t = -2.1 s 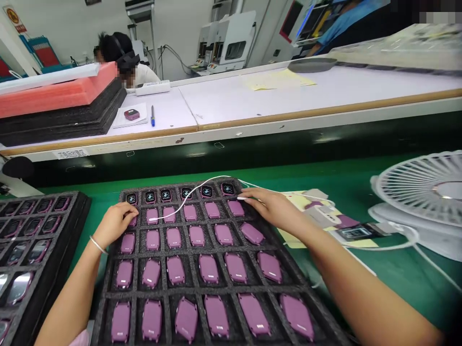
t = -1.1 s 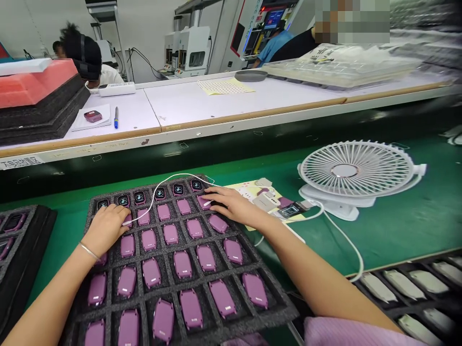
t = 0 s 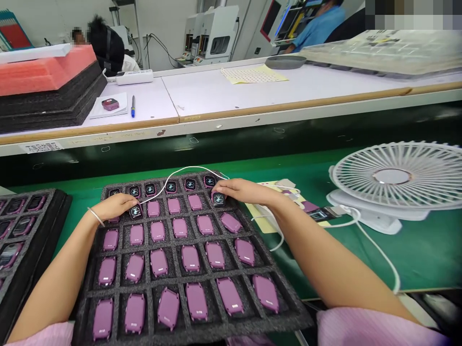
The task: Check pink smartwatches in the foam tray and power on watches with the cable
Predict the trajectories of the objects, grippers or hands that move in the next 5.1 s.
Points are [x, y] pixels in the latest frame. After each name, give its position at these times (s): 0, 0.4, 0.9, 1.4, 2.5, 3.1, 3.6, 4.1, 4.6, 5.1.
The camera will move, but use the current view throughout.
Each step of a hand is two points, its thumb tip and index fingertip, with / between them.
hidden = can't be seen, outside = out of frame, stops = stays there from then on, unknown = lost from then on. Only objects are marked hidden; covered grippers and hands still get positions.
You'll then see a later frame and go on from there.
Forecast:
white charging cable: [177, 171] [165, 175] [167, 188] [162, 184] [169, 182] [179, 173] [183, 169] stops
white charging cable: [375, 244] [374, 245] [369, 244] [370, 248] [362, 243] [362, 243] [368, 246] [361, 248] stops
left hand: [140, 203]/[138, 209] [113, 191]/[112, 192] [117, 218]/[119, 215] [114, 207]/[116, 205] [118, 205]/[120, 208] [153, 208]/[153, 211] [155, 203]/[155, 197] [155, 198]/[161, 200] [157, 200]/[161, 205] [159, 200]/[162, 205]
right hand: [213, 189]/[213, 196] [214, 190]/[211, 197] [214, 190]/[212, 196] [197, 208]/[189, 203] [193, 193]/[190, 201] [197, 192]/[192, 194] [173, 212]/[172, 207] [175, 202]/[172, 201] [172, 201]/[167, 205] [173, 197]/[170, 204]

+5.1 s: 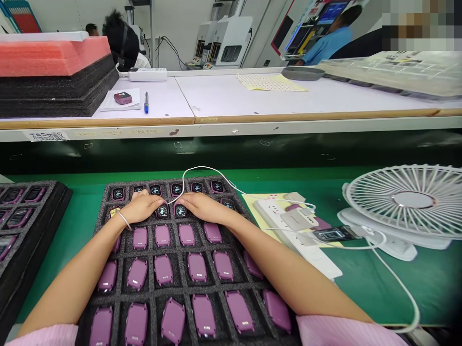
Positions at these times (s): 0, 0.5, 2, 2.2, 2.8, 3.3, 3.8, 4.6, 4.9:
white charging cable: [191, 168] [190, 169] [178, 199] [176, 199] [174, 200] [185, 189] [185, 185] [182, 186] [178, 190]
white charging cable: [393, 273] [394, 272] [396, 276] [321, 293] [320, 293] [402, 281] [412, 286] [395, 282] [392, 288]
left hand: [163, 202]/[165, 208] [163, 203]/[164, 209] [111, 236]/[115, 232] [113, 235]/[118, 239] [112, 232]/[114, 235] [139, 244]/[143, 237] [138, 228]/[140, 227] [142, 228]/[138, 240] [141, 228]/[140, 239]
right hand: [178, 200]/[174, 207] [178, 201]/[173, 207] [245, 236]/[229, 230] [246, 229]/[232, 226] [231, 223]/[228, 230] [234, 222]/[234, 231] [233, 221]/[236, 232] [215, 239]/[206, 234] [213, 237]/[206, 230]

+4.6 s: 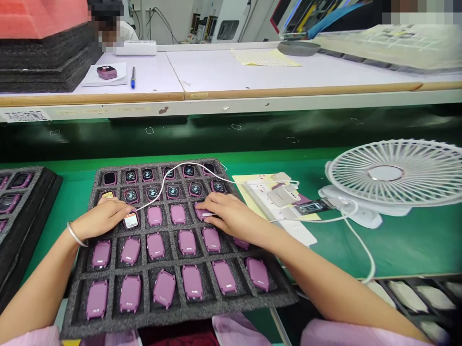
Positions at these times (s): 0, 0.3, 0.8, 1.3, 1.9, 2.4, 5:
white charging cable: [173, 168] [170, 172] [179, 169] [180, 159] [182, 162] [182, 162] hidden
white charging cable: [359, 240] [356, 244] [361, 246] [363, 243] [357, 243] [356, 244] [371, 273]
pink smartwatch: [154, 215] [154, 215] [155, 215] [151, 206] [155, 218] stops
left hand: [134, 209]/[132, 221] [133, 210]/[133, 220] [154, 220]/[155, 221] [153, 203]/[153, 203] [155, 205]/[157, 214] [156, 206]/[157, 214] unknown
right hand: [205, 217]/[197, 213] [203, 214]/[196, 209] [200, 205]/[193, 209] [201, 200]/[197, 206] [180, 222]/[174, 215] [176, 206]/[172, 214] [416, 179]/[419, 186]

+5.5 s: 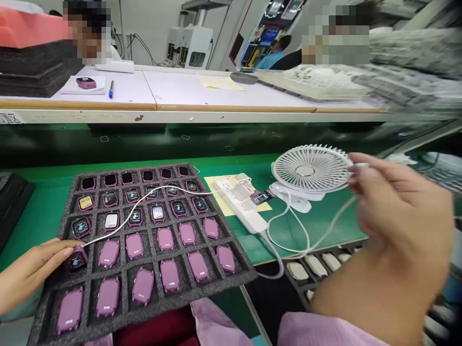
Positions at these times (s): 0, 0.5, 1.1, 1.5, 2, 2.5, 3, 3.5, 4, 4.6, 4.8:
white charging cable: hidden [140, 200] [144, 198] [137, 203] [150, 193] [151, 185] [146, 186] [156, 183] [156, 175] [159, 175] [161, 174]
white charging cable: [309, 242] [293, 226] [260, 253] [275, 242] [295, 228] [299, 230] [297, 229] [292, 245] [301, 232] [302, 234] [303, 236]
pink smartwatch: hidden [75, 261] [76, 264] [70, 268] hidden hidden hidden [73, 249] stops
pink smartwatch: [109, 252] [109, 252] [109, 252] [109, 252] [109, 251] [108, 251] [107, 243] hidden hidden hidden hidden
pink smartwatch: [134, 245] [134, 245] [134, 245] [134, 245] [134, 245] [134, 245] [134, 245] [131, 239] [126, 225] [134, 242] [134, 240]
right hand: [349, 173]/[337, 165] [213, 236]/[205, 231] [211, 222]/[207, 224] [206, 226]/[203, 228] [205, 222]/[202, 229] [202, 220]/[205, 230] [202, 221]/[199, 226] [189, 232]/[186, 234] [183, 232]/[178, 229] [179, 223]/[171, 228] [178, 221]/[173, 229]

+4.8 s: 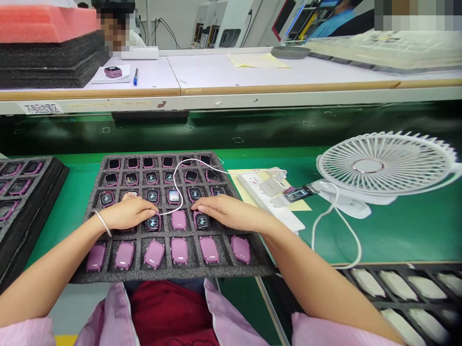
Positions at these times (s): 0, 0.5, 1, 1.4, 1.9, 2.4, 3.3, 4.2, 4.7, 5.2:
white charging cable: [182, 161] [180, 163] [180, 163] [180, 163] [187, 164] [191, 162] [191, 161] [191, 163] [192, 164] [187, 179]
white charging cable: [354, 235] [352, 235] [352, 236] [361, 236] [371, 240] [370, 242] [380, 245] [382, 249] [394, 253] [388, 257]
pink smartwatch: [240, 249] [240, 249] [240, 249] [240, 249] [244, 249] [244, 248] [248, 248] [248, 252] [249, 255] [245, 257]
left hand: [155, 211]/[159, 217] [156, 211]/[156, 220] [154, 211]/[157, 220] [156, 208]/[154, 211] [182, 227]/[184, 220] [183, 209]/[182, 216] [184, 210]/[176, 222] [183, 211]/[177, 221] [184, 212]/[179, 218] [135, 201]/[130, 200]
right hand: [197, 209]/[191, 216] [196, 210]/[197, 220] [196, 206]/[199, 220] [197, 207]/[194, 216] [250, 248]/[240, 247] [246, 250]/[237, 242] [247, 245]/[233, 240] [254, 242]/[232, 236] [244, 238]/[232, 242] [243, 241]/[230, 244]

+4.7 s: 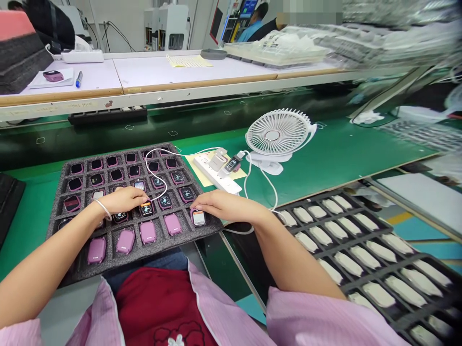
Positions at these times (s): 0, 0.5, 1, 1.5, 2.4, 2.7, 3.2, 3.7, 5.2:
white charging cable: [147, 156] [137, 167] [135, 199] [130, 192] [126, 194] [128, 193] [136, 184] [135, 176] [132, 179]
white charging cable: [273, 188] [270, 191] [261, 192] [258, 196] [231, 204] [232, 200] [254, 194] [247, 214] [244, 216]
pink smartwatch: [97, 250] [97, 250] [64, 264] [58, 253] [62, 266] [63, 263] hidden hidden hidden
pink smartwatch: [125, 241] [125, 241] [125, 241] [125, 241] [125, 241] [125, 241] [97, 249] [90, 252] [93, 255]
pink smartwatch: [172, 224] [172, 224] [172, 224] [172, 224] [172, 224] [172, 224] [172, 224] [146, 232] [151, 235]
left hand: [148, 199]/[147, 206] [91, 194]/[90, 196] [68, 271]/[71, 264] [57, 250]/[65, 244] [63, 253]/[73, 257] [66, 248]/[66, 252] [99, 253]/[101, 244] [94, 241]/[101, 244] [98, 240]/[99, 251]
right hand: [194, 207]/[189, 213] [193, 209]/[189, 215] [190, 207]/[189, 211] [177, 231]/[167, 226] [165, 220]/[165, 227] [166, 219]/[165, 225] [169, 215]/[166, 223] [150, 235]/[145, 238] [144, 225]/[148, 235]

